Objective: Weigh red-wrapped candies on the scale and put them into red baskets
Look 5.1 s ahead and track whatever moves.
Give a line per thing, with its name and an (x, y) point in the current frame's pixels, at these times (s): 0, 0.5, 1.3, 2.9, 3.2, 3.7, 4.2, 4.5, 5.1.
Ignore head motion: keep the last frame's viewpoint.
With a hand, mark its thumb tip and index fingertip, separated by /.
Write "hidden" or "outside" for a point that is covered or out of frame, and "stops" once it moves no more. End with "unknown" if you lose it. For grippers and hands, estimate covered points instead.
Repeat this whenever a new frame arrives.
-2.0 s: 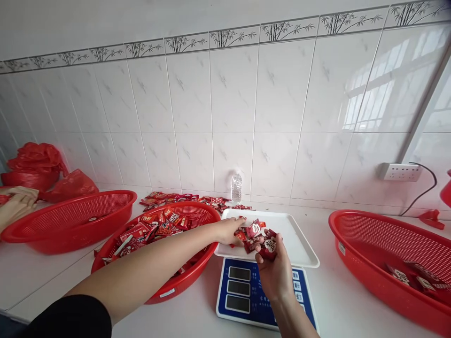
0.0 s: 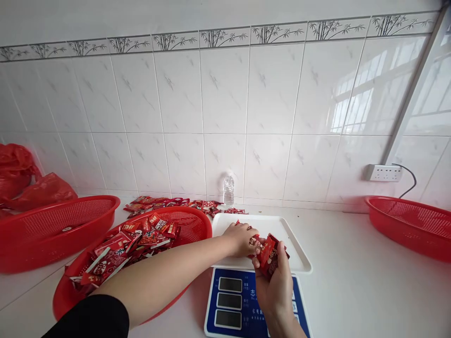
small bunch of red-wrapped candies: hidden hidden hidden hidden hidden hidden hidden (191, 242) (224, 228)
left hand: (259, 250)/(257, 241) (246, 227)/(245, 224) (284, 263)/(274, 239) (187, 245)/(189, 234) (190, 258)/(186, 247) (194, 248)/(192, 244) (194, 272)/(197, 252) (190, 251)/(196, 244) (234, 226)/(234, 217)
right hand: (280, 242)/(267, 238) (278, 244)/(270, 237) (279, 254)/(264, 248) unknown

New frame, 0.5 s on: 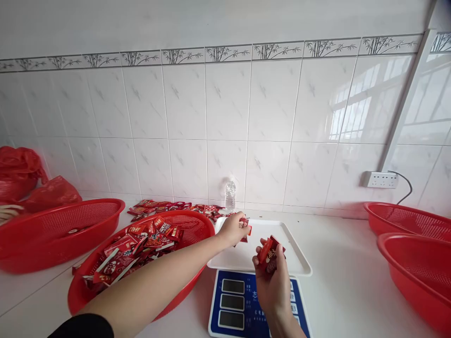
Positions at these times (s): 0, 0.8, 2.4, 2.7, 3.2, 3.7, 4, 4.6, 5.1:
small bunch of red-wrapped candies: hidden hidden hidden hidden hidden hidden (195, 245) (227, 230) (243, 243)
left hand: (249, 230)/(248, 227) (285, 263)/(276, 240) (192, 247)/(194, 236) (194, 259)/(190, 249) (198, 250)/(196, 246) (198, 273)/(200, 254) (194, 252)/(199, 246) (238, 229)/(237, 220) (245, 241)/(244, 234)
right hand: (280, 245)/(271, 239) (280, 253)/(267, 249) unknown

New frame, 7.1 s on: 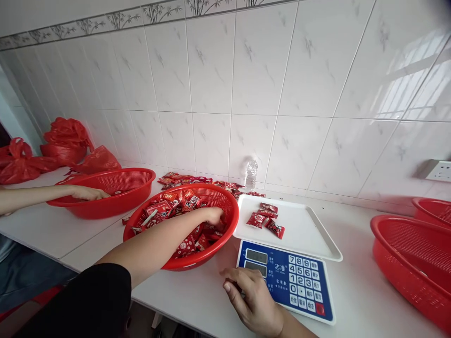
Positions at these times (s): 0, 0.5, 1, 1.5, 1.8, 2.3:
red-wrapped candy: hidden (247, 193) (272, 210) (275, 215) stops
left hand: (222, 232)/(222, 225) (248, 191)/(248, 193) (283, 221)/(276, 206) (271, 200)/(267, 200) (241, 204)/(243, 205) (217, 230)/(219, 225)

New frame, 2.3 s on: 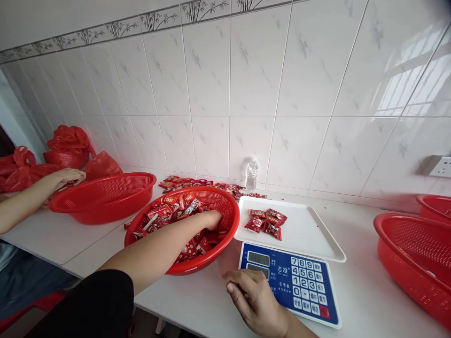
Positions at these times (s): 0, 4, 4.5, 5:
small bunch of red-wrapped candies: (266, 223) (167, 176) hidden hidden
left hand: (219, 232)/(220, 228) (175, 180)/(167, 176) (140, 186)/(135, 184) (206, 214)/(211, 207)

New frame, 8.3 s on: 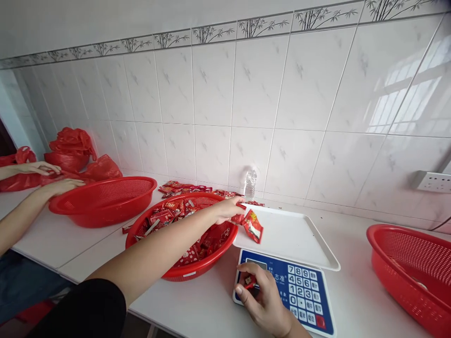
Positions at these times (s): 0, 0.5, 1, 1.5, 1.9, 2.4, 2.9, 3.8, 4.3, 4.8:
dark red wrapped candy: (249, 282) (248, 281) (254, 275) (276, 237) (277, 241) (277, 247) stops
red and yellow candy packets: (250, 224) (256, 231) stops
left hand: (245, 213)/(248, 203) (249, 226)/(258, 217) (255, 220)/(263, 214) (253, 278)/(257, 276) (256, 283)/(258, 287) (260, 297)/(262, 300) (257, 291)/(260, 297) (257, 287)/(259, 291) (261, 305)/(263, 306) (259, 297)/(258, 299)
right hand: (237, 289)/(237, 272) (236, 289)/(237, 273) (242, 278)/(244, 264) (271, 235)/(269, 220) (230, 223)/(227, 213) (215, 266)/(219, 258) (215, 238)/(208, 235) (241, 219)/(241, 210) unknown

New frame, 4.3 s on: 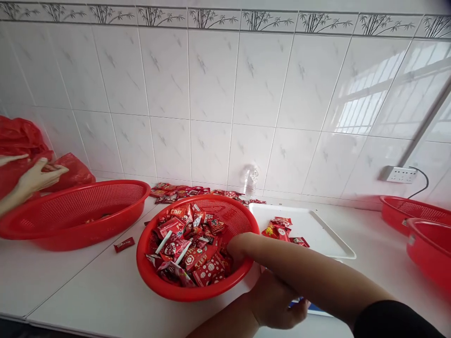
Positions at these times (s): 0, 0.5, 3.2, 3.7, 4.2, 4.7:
red and yellow candy packets: (276, 232) (276, 232) (276, 232) (276, 232) (274, 228) (281, 214)
left hand: (306, 303)/(307, 303) (302, 295)/(301, 297) (298, 285)/(303, 264) (298, 281)/(300, 288) (295, 277)/(296, 285) (293, 277)/(295, 286)

